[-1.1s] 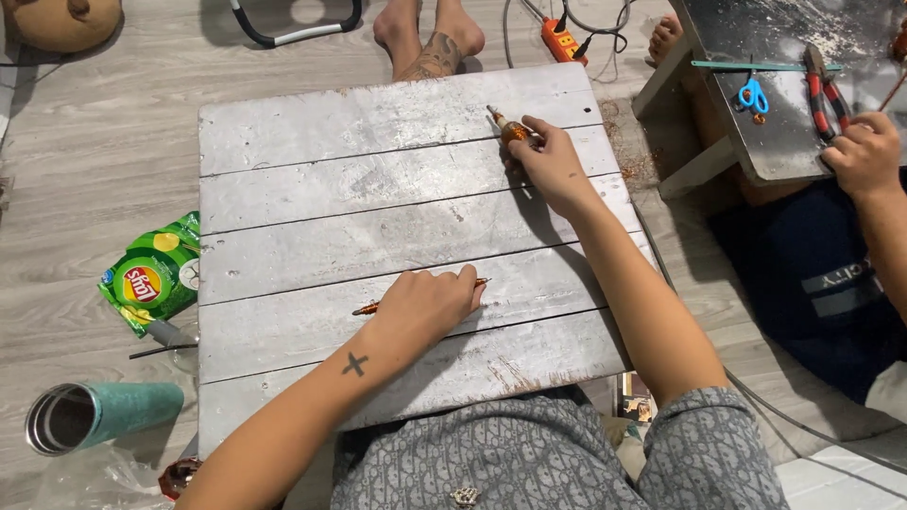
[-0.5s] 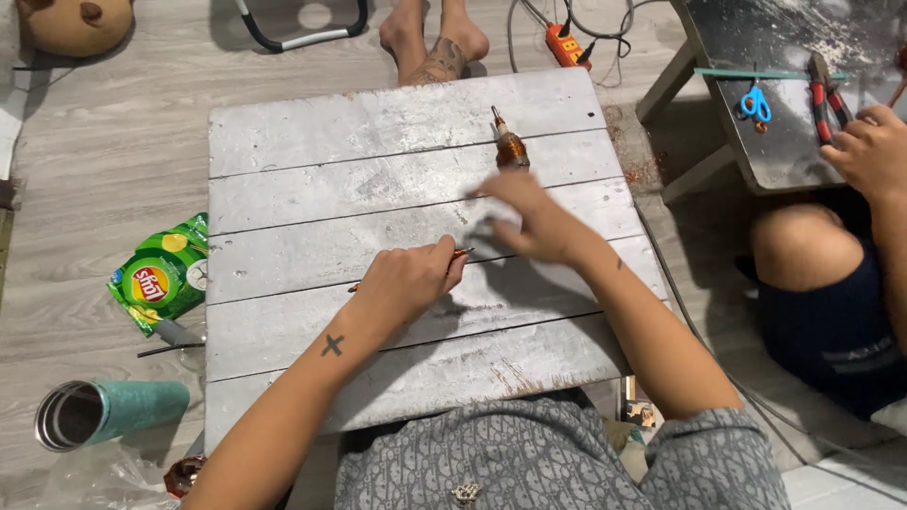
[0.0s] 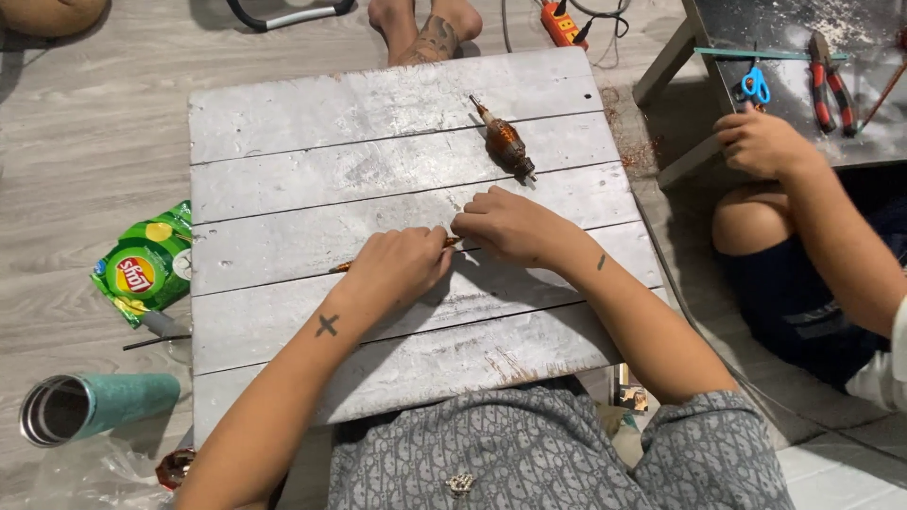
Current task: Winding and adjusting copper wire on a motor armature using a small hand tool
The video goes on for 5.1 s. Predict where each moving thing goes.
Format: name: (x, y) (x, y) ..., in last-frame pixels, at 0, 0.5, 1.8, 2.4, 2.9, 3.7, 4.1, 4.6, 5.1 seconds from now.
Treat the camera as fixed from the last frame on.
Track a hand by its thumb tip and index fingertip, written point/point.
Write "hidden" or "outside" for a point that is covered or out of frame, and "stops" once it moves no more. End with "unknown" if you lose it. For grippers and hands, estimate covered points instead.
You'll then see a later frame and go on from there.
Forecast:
copper-wound motor armature: (505, 143) (505, 143) (505, 143) (505, 143) (505, 143) (496, 166) (494, 177) (517, 165) (527, 167)
thin rod tool wrapped in copper wire: (398, 255) (402, 252) (416, 215) (439, 239) (426, 215) (407, 192) (392, 179) (391, 180) (374, 172)
left hand: (443, 250)/(429, 247) (432, 239)/(429, 238) (421, 224)/(421, 229) (438, 240)/(439, 255) (436, 217)/(424, 236) (419, 190)/(405, 211) (401, 177)/(393, 199) (398, 183)/(390, 194) (378, 177)/(371, 188)
right hand: (461, 228)/(466, 235) (467, 225)/(466, 229) (448, 227)/(437, 224) (454, 208)/(455, 216) (448, 224)/(435, 223) (507, 181)/(489, 146) (507, 189)/(481, 151) (539, 167)/(490, 116) (553, 166)/(504, 125)

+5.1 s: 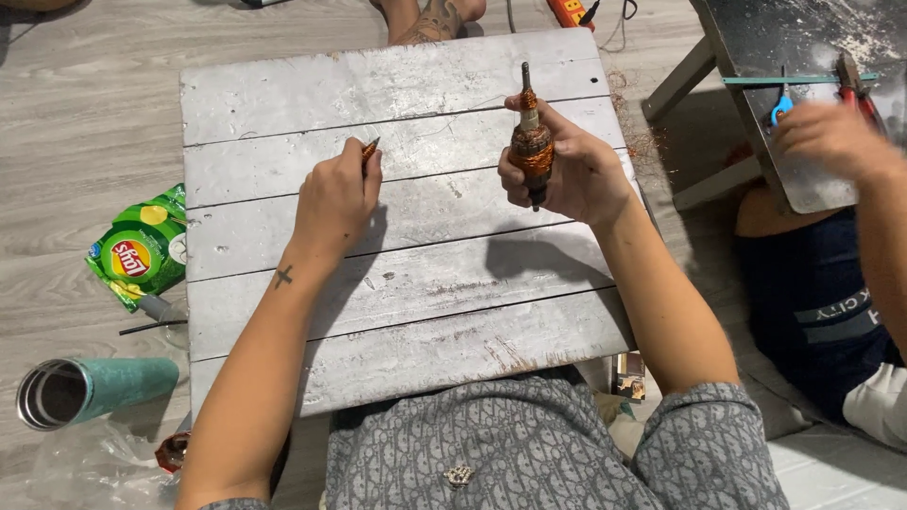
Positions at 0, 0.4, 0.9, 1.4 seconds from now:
thin rod tool wrapped in copper wire: (368, 152) (344, 144) (298, 134) (284, 138)
left hand: (373, 157)/(365, 168) (351, 150)/(344, 167) (306, 137)/(303, 154) (291, 139)/(285, 158)
right hand: (557, 146)/(506, 102) (565, 140)/(515, 96) (563, 136)/(520, 91) (536, 143)/(509, 100)

